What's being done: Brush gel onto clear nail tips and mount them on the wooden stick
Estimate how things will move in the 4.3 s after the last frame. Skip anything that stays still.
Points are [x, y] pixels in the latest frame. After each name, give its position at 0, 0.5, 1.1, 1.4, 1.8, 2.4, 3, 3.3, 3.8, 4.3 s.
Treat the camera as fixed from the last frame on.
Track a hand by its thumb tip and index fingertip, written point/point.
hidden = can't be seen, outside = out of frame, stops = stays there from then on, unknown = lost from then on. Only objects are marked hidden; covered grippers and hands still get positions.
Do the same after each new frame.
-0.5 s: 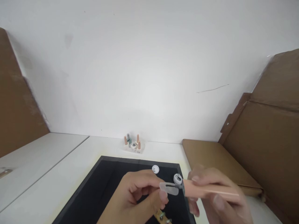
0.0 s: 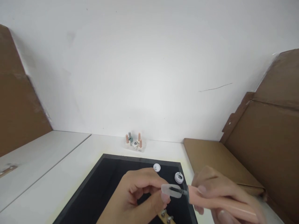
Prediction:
clear nail tip on metal holder: [171, 190] [168, 186] [166, 171] [168, 172] [168, 172] [168, 172] [173, 180] stops
peach-handled gel brush: [214, 197] [222, 204] [192, 179] [194, 179] [193, 181] [198, 177] [200, 183] stops
left hand: [172, 191]/[177, 207] [167, 182]/[176, 193] [161, 167]/[169, 170] [164, 169]/[174, 171] [162, 167]/[170, 170] [163, 169]/[172, 171] [165, 175]/[178, 178] [165, 177]/[177, 180] [166, 174]/[179, 177] [163, 174]/[175, 177]

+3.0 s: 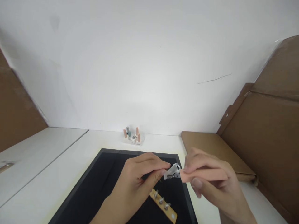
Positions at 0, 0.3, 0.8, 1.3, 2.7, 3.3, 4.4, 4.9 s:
clear nail tip on metal holder: [170, 172] [169, 175] [171, 173] [169, 173] [176, 169] [172, 170] [168, 168] [170, 168]
peach-handled gel brush: [200, 175] [202, 173] [201, 175] [202, 175] [195, 165] [205, 166] [201, 173] [199, 173]
left hand: [162, 167]/[176, 171] [162, 169]/[175, 172] [162, 166]/[176, 169] [160, 167]/[172, 169] [166, 168]/[174, 168] [163, 167]/[172, 169] [171, 172]/[174, 178] [172, 169]/[175, 179]
right hand: [186, 177]/[181, 172] [188, 169]/[184, 175] [187, 172]/[181, 179] [186, 172]/[183, 179] [184, 157]/[189, 173] [196, 161]/[195, 170] [195, 171]/[182, 174] [189, 172]/[180, 171]

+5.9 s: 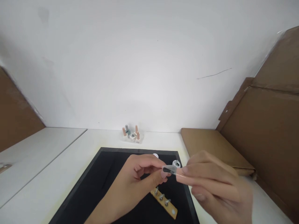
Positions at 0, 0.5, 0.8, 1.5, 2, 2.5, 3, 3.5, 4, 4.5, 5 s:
clear nail tip on metal holder: [170, 169] [165, 171] [167, 171] [167, 177] [167, 172] [167, 168] [167, 168] [165, 169] [167, 173] stops
peach-handled gel brush: [203, 183] [208, 184] [207, 178] [193, 151] [186, 162] [183, 164] [182, 162] [199, 156] [200, 174] [218, 172] [212, 191]
left hand: [169, 170]/[173, 182] [166, 169]/[172, 178] [168, 169]/[174, 177] [164, 173]/[168, 170] [165, 174]/[168, 172] [166, 173]/[168, 171] [166, 172]/[167, 170] [164, 171]/[164, 175] [168, 172]/[167, 177] [167, 172]/[169, 178] [167, 173]/[169, 179]
right hand: [194, 185]/[179, 177] [199, 182]/[182, 184] [190, 169]/[184, 176] [186, 151]/[187, 157] [181, 161]/[182, 159] [178, 164]/[179, 162] [178, 158]/[179, 156] [194, 155]/[191, 155] [196, 173]/[192, 172] [213, 179]/[207, 168] [205, 195]/[188, 183]

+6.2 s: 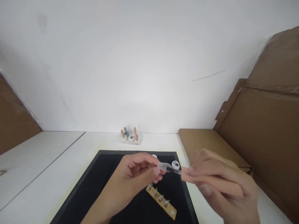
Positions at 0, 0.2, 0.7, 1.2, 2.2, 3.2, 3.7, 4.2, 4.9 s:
clear nail tip on metal holder: [164, 167] [165, 167] [167, 169] [167, 169] [167, 173] [170, 177] [169, 174] [169, 177] [170, 178]
peach-handled gel brush: [207, 181] [203, 180] [205, 181] [206, 180] [208, 182] [203, 188] [205, 192] [210, 187] [204, 186]
right hand: [190, 176]/[184, 174] [188, 174]/[181, 178] [188, 172]/[185, 181] [189, 171]/[186, 180] [193, 171]/[188, 180] [188, 181]/[183, 187] [188, 188]/[183, 196] [193, 183]/[187, 187] [191, 180]/[184, 186]

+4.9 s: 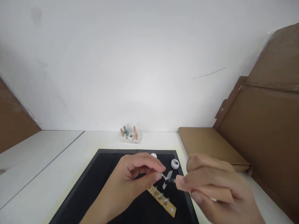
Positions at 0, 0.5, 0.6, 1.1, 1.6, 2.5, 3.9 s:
clear nail tip on metal holder: [167, 179] [167, 179] [166, 182] [165, 182] [161, 161] [158, 159] [156, 156]
peach-handled gel brush: [201, 189] [200, 188] [203, 178] [206, 174] [206, 186] [201, 192] [203, 201]
left hand: [162, 172]/[167, 174] [162, 174]/[167, 175] [161, 175]/[166, 176] [160, 176]/[164, 176] [156, 170]/[155, 167] [155, 167]/[151, 165] [160, 161]/[150, 158]
right hand: [187, 182]/[180, 189] [187, 182]/[179, 186] [190, 174]/[180, 177] [192, 172]/[184, 173] [189, 178]/[182, 181] [189, 189]/[178, 195] [183, 199]/[176, 198]

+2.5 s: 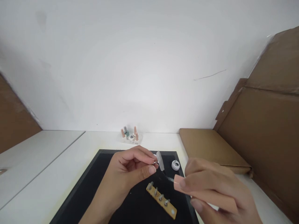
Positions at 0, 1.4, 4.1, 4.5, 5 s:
peach-handled gel brush: [201, 193] [202, 201] hidden [194, 197] [191, 196]
left hand: [157, 168]/[154, 166] [162, 163]/[153, 160] [158, 163]/[155, 164] stops
right hand: [189, 190]/[179, 195] [184, 199]/[177, 198] unknown

